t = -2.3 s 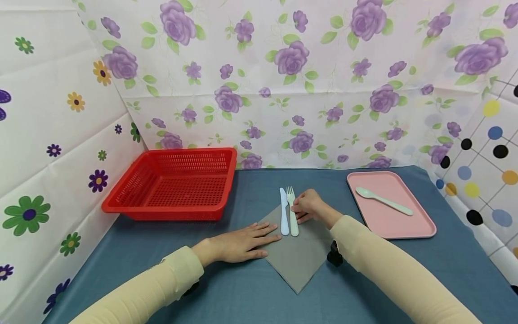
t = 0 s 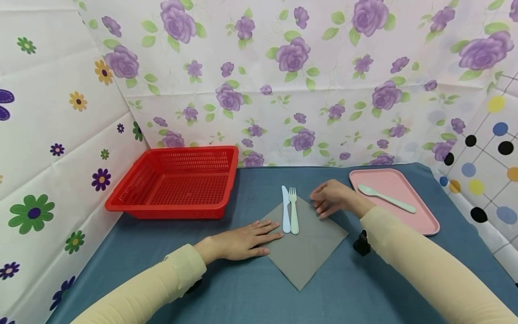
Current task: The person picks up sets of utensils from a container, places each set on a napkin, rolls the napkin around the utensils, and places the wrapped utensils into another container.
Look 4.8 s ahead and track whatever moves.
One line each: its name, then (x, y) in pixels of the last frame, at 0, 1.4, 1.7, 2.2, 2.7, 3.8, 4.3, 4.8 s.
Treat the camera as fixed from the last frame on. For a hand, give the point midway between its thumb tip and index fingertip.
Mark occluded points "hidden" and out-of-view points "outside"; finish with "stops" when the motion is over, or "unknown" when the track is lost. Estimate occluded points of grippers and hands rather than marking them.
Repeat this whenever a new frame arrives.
right hand: (306, 195) (364, 184) (369, 183) (378, 183) (379, 187) (376, 196) stops

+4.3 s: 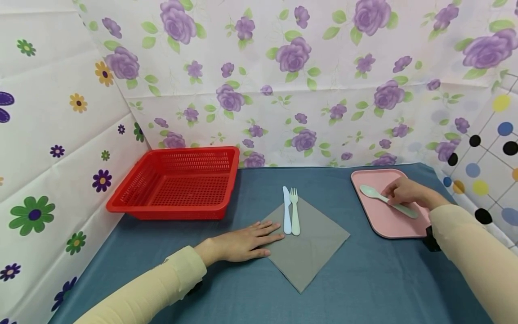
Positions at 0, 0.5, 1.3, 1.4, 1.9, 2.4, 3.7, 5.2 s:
pale green plastic spoon: (388, 201) (388, 203) (377, 191) (376, 190) (363, 191) (357, 189) (348, 191) (329, 194)
right hand: (378, 199) (378, 200) (368, 186) (367, 185) (355, 186) (349, 188) (340, 188) (322, 190)

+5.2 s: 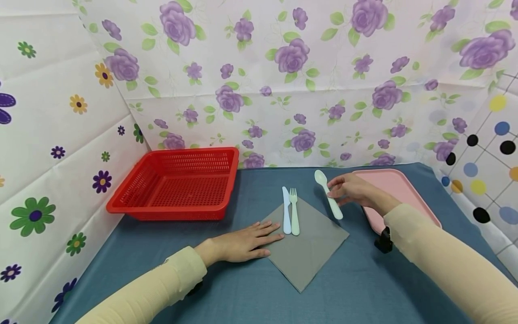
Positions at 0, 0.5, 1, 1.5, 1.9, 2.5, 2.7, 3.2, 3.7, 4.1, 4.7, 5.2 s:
pale green plastic spoon: (329, 194) (319, 197) (309, 201) (304, 206) (303, 209) stops
right hand: (321, 190) (313, 193) (304, 197) (299, 202) (298, 206) (298, 206) (298, 207) (298, 207) (300, 206) (303, 201) (305, 194) (307, 191)

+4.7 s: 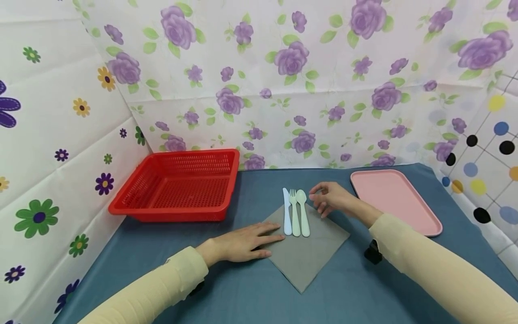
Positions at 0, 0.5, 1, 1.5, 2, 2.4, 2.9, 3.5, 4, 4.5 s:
left hand: (274, 243) (274, 244) (275, 242) (279, 239) (279, 248) (279, 255) (279, 259) (276, 259) (276, 260) (279, 251)
right hand: (306, 194) (307, 192) (309, 194) (309, 211) (316, 234) (314, 254) (312, 261) (314, 262) (313, 255) (312, 249)

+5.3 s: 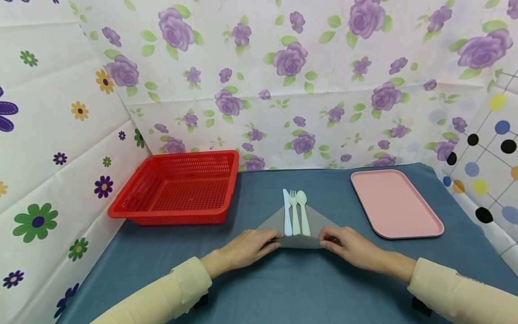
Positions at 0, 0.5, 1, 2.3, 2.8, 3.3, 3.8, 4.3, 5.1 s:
gray napkin: (299, 238) (299, 228) (298, 223) stops
left hand: (276, 244) (276, 232) (276, 223) (296, 222) stops
right hand: (315, 242) (314, 231) (313, 220) (310, 212) (310, 214) (306, 217) (306, 217) (306, 217) (308, 239)

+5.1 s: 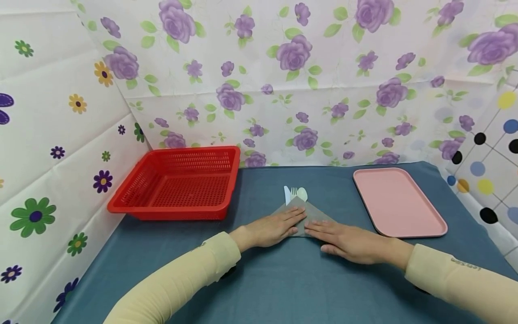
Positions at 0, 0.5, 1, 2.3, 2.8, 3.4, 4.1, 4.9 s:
right hand: (310, 237) (315, 245) (335, 244) (334, 239) (312, 224) (297, 217) stops

